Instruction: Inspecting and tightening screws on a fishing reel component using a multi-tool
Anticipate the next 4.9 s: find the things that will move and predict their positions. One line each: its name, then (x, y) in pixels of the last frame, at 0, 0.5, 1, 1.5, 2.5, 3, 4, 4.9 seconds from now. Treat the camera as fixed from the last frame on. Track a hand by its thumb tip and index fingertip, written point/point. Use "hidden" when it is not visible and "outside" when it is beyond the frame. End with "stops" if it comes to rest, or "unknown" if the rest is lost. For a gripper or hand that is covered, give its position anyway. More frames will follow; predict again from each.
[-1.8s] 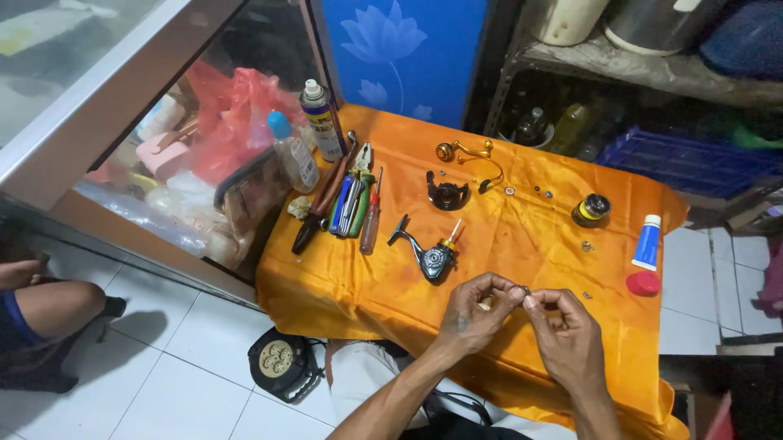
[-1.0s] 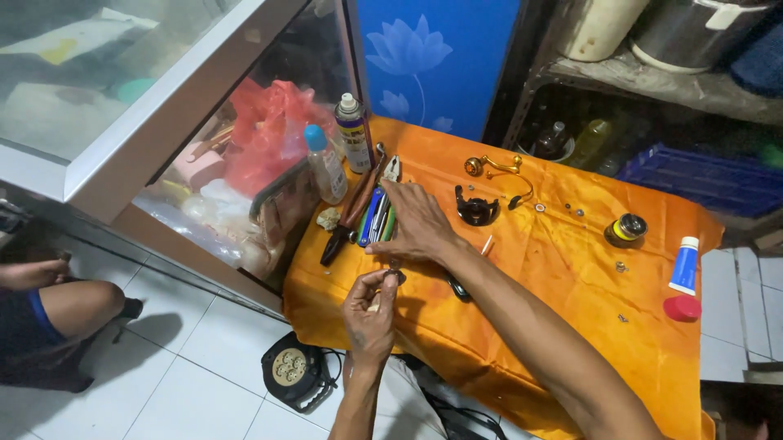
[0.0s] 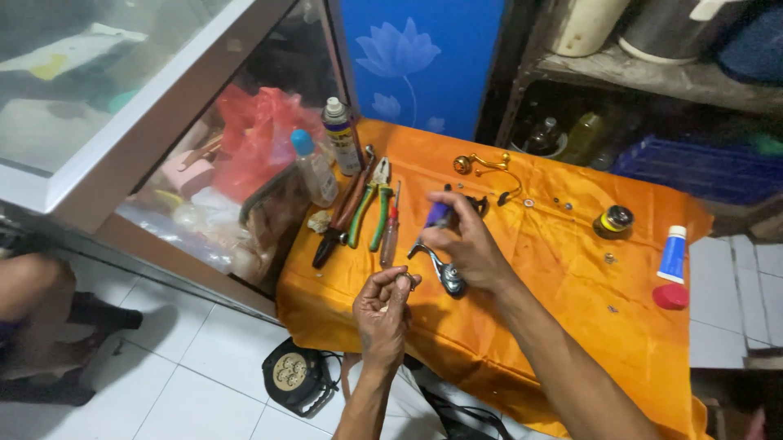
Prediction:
blue folding multi-tool: (438, 218) (548, 327) (550, 318) (565, 335) (575, 350) (583, 367) (570, 340) (561, 327)
small round metal reel component: (410, 281) (549, 281) hidden hidden hidden hidden hidden hidden
left hand: (405, 279)/(404, 272) (543, 276)/(543, 270) (530, 275)/(538, 260) (553, 278)/(572, 299) (560, 276)/(576, 307) (568, 286)/(584, 329) (550, 271)/(571, 302) (544, 271)/(563, 292)
right hand: (424, 234)/(425, 200) (562, 326)/(531, 349) (540, 359)/(569, 341) (547, 356)/(577, 319) (610, 345)/(605, 322) (593, 323)/(609, 299) (562, 351)/(592, 369) (550, 331)/(567, 323)

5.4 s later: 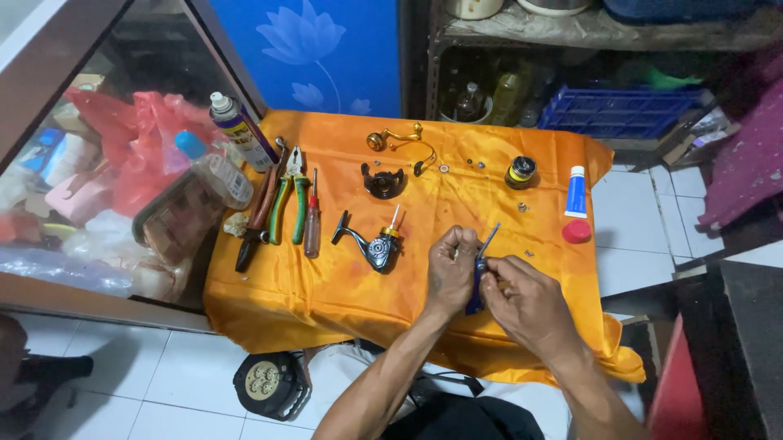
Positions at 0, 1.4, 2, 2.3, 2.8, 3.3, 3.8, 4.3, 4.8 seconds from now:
blue folding multi-tool: (477, 284) (490, 286) (480, 267) (488, 273) (489, 277) (493, 282) (489, 282) (484, 292) (480, 291)
left hand: (469, 226)/(478, 247) (479, 245)/(512, 281) (460, 225)/(496, 262) (477, 233)/(507, 258) (482, 240)/(502, 265) (486, 243)/(508, 270) (479, 241)/(502, 265) (477, 260)/(501, 279) (473, 256)/(489, 278)
right hand: (489, 275)/(482, 272) (520, 267)/(519, 191) (502, 307)/(500, 296) (500, 289)/(508, 278) (524, 277)/(536, 277) (520, 258)/(531, 225) (521, 276)/(508, 268) (525, 274)/(518, 272) (508, 300)/(501, 291)

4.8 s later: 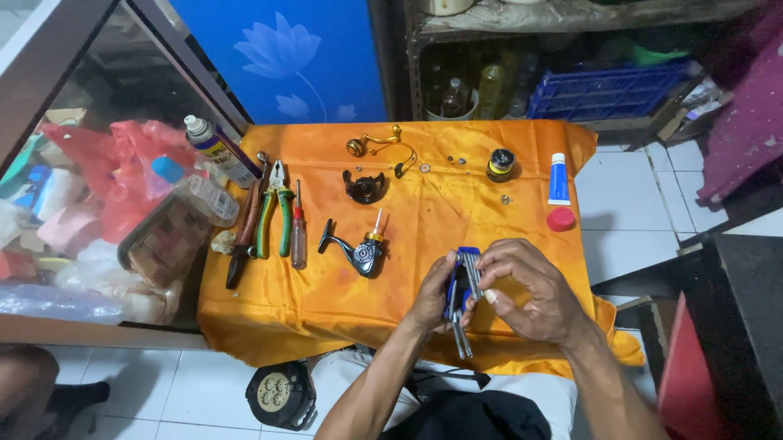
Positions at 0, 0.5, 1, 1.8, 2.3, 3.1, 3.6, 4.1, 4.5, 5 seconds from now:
blue folding multi-tool: (462, 287) (465, 289) (469, 285) (466, 282) (470, 280) (516, 279) (492, 294) (494, 294) (495, 294) (484, 294)
left hand: (455, 253)/(474, 273) (456, 263)/(479, 282) (485, 294)/(484, 294) (476, 287)/(498, 282) (422, 264)/(501, 274) (453, 251)/(461, 230) (456, 256)/(463, 250) stops
right hand: (486, 294)/(480, 285) (489, 290)/(480, 284) (489, 308)/(480, 307) (492, 243)/(500, 204) (457, 324)/(474, 241) (506, 283)/(527, 237) (471, 303)/(470, 265) (476, 301)/(468, 259) (477, 299)/(471, 257) (466, 295)/(466, 263)

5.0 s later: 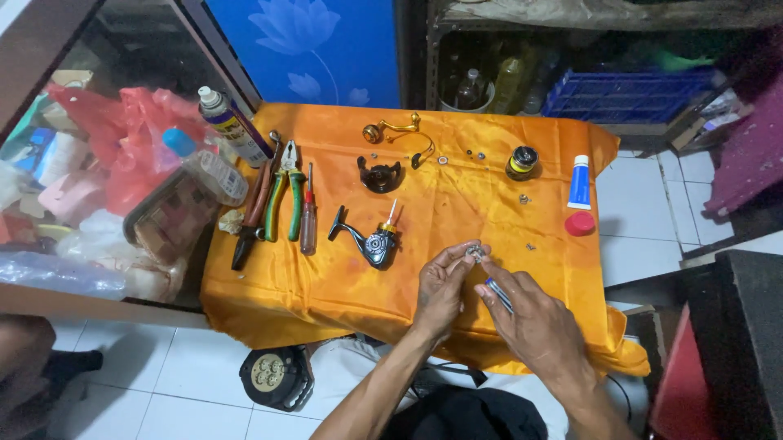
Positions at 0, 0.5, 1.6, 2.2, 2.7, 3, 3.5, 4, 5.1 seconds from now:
right hand: (482, 296)/(483, 263) (483, 293)/(484, 258) (485, 291)/(483, 260) (487, 290)/(484, 258) (497, 293)/(494, 258) (496, 294)/(491, 257) stops

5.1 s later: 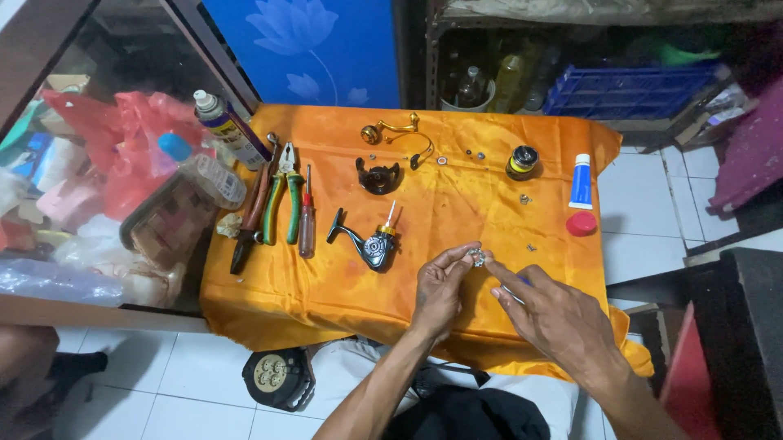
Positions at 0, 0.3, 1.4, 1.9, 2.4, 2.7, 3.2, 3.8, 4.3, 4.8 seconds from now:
blue folding multi-tool: (515, 293) (514, 296) (516, 296) (513, 283) (507, 282) (508, 280) (512, 274) (511, 333) (513, 344) (503, 271)
small round metal reel component: (477, 258) (479, 259) (477, 260) (472, 248) (476, 251) (474, 252) (466, 247) (459, 243) (460, 243) (465, 250)
left hand: (471, 257)/(478, 245) (472, 258)/(481, 248) (471, 258)/(479, 247) (468, 244)/(473, 234) (474, 245)/(473, 239) (473, 254)/(475, 244) (466, 248)/(467, 235) (458, 245)/(461, 237) (458, 246)/(460, 237) (467, 253)/(463, 243)
right hand: (497, 301)/(485, 259) (496, 304)/(484, 265) (500, 303)/(489, 265) (498, 280)/(487, 254) (491, 266)/(476, 254) (494, 263)/(478, 250) (493, 262)/(488, 260) (481, 329)/(480, 334) (482, 340)/(477, 347) (487, 272)/(471, 242)

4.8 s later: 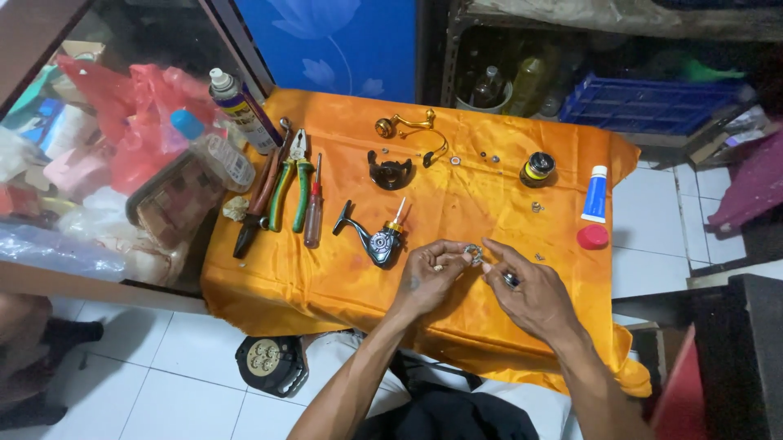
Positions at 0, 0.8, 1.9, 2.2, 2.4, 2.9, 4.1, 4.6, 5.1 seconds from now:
blue folding multi-tool: (510, 280) (509, 281) (511, 280) (514, 281) (518, 298) (523, 312) (523, 316) stops
right hand: (493, 279)/(480, 248) (492, 277)/(481, 250) (491, 276)/(476, 255) stops

